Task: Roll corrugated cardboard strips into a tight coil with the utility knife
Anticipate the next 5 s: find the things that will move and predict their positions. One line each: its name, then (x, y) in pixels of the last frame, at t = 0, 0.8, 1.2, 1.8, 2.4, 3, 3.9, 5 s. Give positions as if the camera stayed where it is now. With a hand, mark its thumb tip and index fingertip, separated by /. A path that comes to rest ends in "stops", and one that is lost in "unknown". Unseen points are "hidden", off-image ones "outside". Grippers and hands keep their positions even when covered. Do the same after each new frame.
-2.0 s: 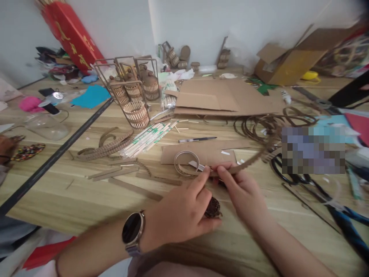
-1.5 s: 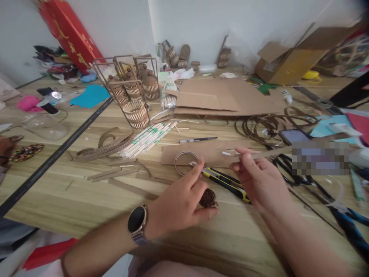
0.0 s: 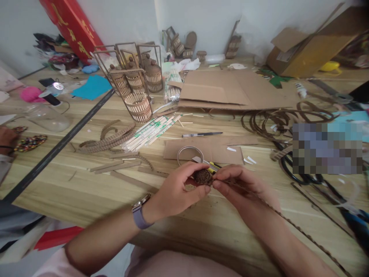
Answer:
brown corrugated cardboard coil: (203, 178) (203, 179) (202, 181) (205, 191) (204, 185) (204, 183) (204, 177) (203, 177)
long corrugated cardboard strip: (285, 219) (279, 225) (289, 198) (250, 150) (244, 161) (236, 159) (257, 156) (253, 172)
left hand: (212, 188)/(212, 167) (212, 188)/(212, 167) (202, 185)/(213, 168) (204, 195)/(220, 182) (211, 196)/(213, 179) (210, 194)/(214, 171) (203, 180)/(204, 179) (203, 180)/(200, 186)
right hand: (212, 182)/(218, 181) (210, 184)/(217, 185) (208, 180)/(207, 178) (205, 186)/(208, 200) (208, 184)/(220, 201) (211, 175)/(214, 192) (206, 179)/(212, 189) (207, 179)/(212, 193)

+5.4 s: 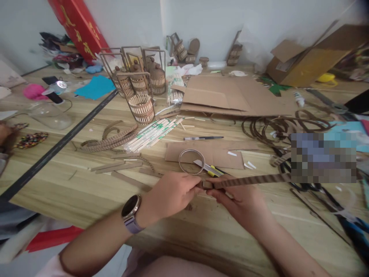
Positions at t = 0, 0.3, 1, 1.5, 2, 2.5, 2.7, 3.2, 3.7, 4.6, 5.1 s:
brown corrugated cardboard coil: (205, 185) (203, 191) (206, 188) (188, 173) (190, 189) (193, 188) (195, 188) (201, 191) (198, 181) (202, 184) (202, 184)
long corrugated cardboard strip: (257, 179) (253, 199) (275, 216) (239, 221) (221, 233) (230, 231) (232, 232) (245, 235) (233, 231) (245, 226) (248, 227)
thin roll of white tape: (192, 162) (192, 162) (192, 162) (192, 162) (194, 162) (193, 161) (192, 160) (195, 161) (188, 154) stops
short piece of white tape: hidden hidden hidden hidden hidden hidden hidden hidden (233, 153) (212, 177) (210, 176)
right hand: (210, 188)/(203, 188) (206, 192)/(203, 201) (199, 194)/(210, 198) (198, 174)/(194, 169) (207, 172)/(201, 166) (211, 170)/(208, 169) (210, 170)/(207, 170) (214, 170)/(211, 173) (234, 156)/(236, 155) (213, 176)/(198, 165) (210, 176)/(199, 166)

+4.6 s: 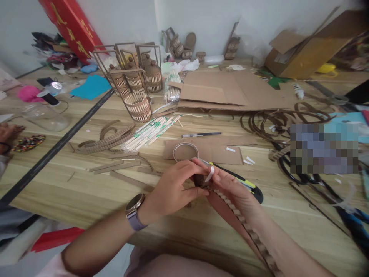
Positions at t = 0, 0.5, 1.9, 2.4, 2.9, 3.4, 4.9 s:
brown corrugated cardboard coil: (200, 181) (200, 181) (202, 183) (203, 182) (205, 184) (205, 184) (200, 173)
long corrugated cardboard strip: (243, 222) (246, 223) (233, 228) (236, 229) (238, 230) (240, 235) hidden
short piece of white tape: (210, 174) (208, 173) (207, 176) (208, 173) (208, 174) (210, 176) (204, 166)
left hand: (212, 194)/(209, 179) (212, 194)/(207, 179) (200, 186)/(198, 193) (199, 184)/(199, 197) (200, 186)/(201, 198) (208, 187)/(213, 172) (198, 171)/(202, 159)
right hand: (211, 172)/(196, 162) (207, 173)/(197, 163) (207, 181)/(205, 174) (203, 181)/(202, 172) (205, 176)/(195, 159) (211, 176)/(199, 160) (204, 177)/(202, 160)

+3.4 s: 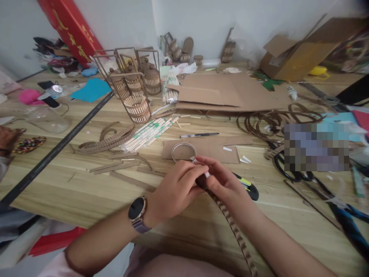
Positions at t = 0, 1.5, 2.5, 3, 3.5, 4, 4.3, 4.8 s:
brown corrugated cardboard coil: (202, 181) (197, 172) (196, 173) (197, 175) stops
long corrugated cardboard strip: (235, 229) hidden (217, 215) (221, 217) stops
short piece of white tape: (207, 174) (200, 164) (199, 165) (201, 167) hidden hidden hidden hidden
left hand: (204, 185)/(210, 170) (195, 169)/(199, 158) (193, 169)/(197, 162) (196, 170)/(200, 164) (197, 172)/(201, 166) stops
right hand: (207, 173)/(196, 159) (201, 175)/(199, 159) (209, 171)/(205, 174) (209, 172)/(206, 178) (210, 175)/(206, 182) stops

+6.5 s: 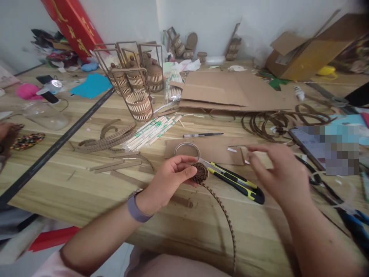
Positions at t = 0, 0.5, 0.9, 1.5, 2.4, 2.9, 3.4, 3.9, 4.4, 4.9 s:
brown corrugated cardboard coil: (199, 172) (196, 168) (192, 164) (205, 184) (208, 195) (202, 180) (202, 178) (204, 174) (203, 182) (205, 174)
long corrugated cardboard strip: (229, 222) (251, 223) (247, 223) (279, 217) (211, 182) (209, 147) (216, 150) (235, 153) (208, 159) (227, 150)
left hand: (201, 168)/(197, 161) (199, 167)/(195, 161) (194, 163)/(191, 160) (207, 185)/(202, 175) (208, 198)/(208, 196) (200, 182)/(206, 170) (201, 181)/(207, 178) (198, 173)/(203, 167) (198, 181)/(204, 182) (201, 174)/(205, 165)
right hand: (249, 156)/(243, 152) (214, 185)/(211, 188) (214, 191)/(211, 196) (219, 187)/(221, 189) (209, 187)/(209, 182) (208, 179)/(207, 180) (209, 179)/(207, 180) (212, 174)/(210, 173) (212, 181)/(205, 183) (213, 175)/(210, 175)

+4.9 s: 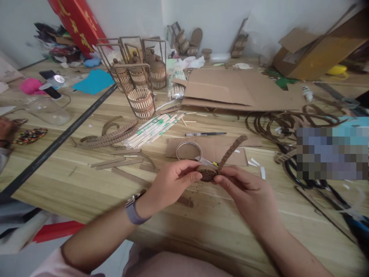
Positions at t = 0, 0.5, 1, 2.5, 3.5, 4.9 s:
brown corrugated cardboard coil: (207, 174) (207, 181) (206, 176) (207, 181) (210, 183) (197, 198)
long corrugated cardboard strip: (231, 150) (215, 163) (220, 164) (217, 174) (218, 182) (210, 212)
thin roll of white tape: (189, 153) (189, 153) (189, 153) (189, 153) (189, 153) (206, 169)
left hand: (203, 174)/(207, 165) (201, 180)/(205, 186) (204, 179)/(209, 168) (201, 182)/(195, 191) (214, 192)/(220, 168) (201, 221)/(207, 195)
right hand: (216, 175)/(212, 176) (214, 179)/(208, 181) (215, 177)/(212, 178) (215, 177)/(212, 181) (210, 193)/(219, 184) (222, 164)/(215, 161)

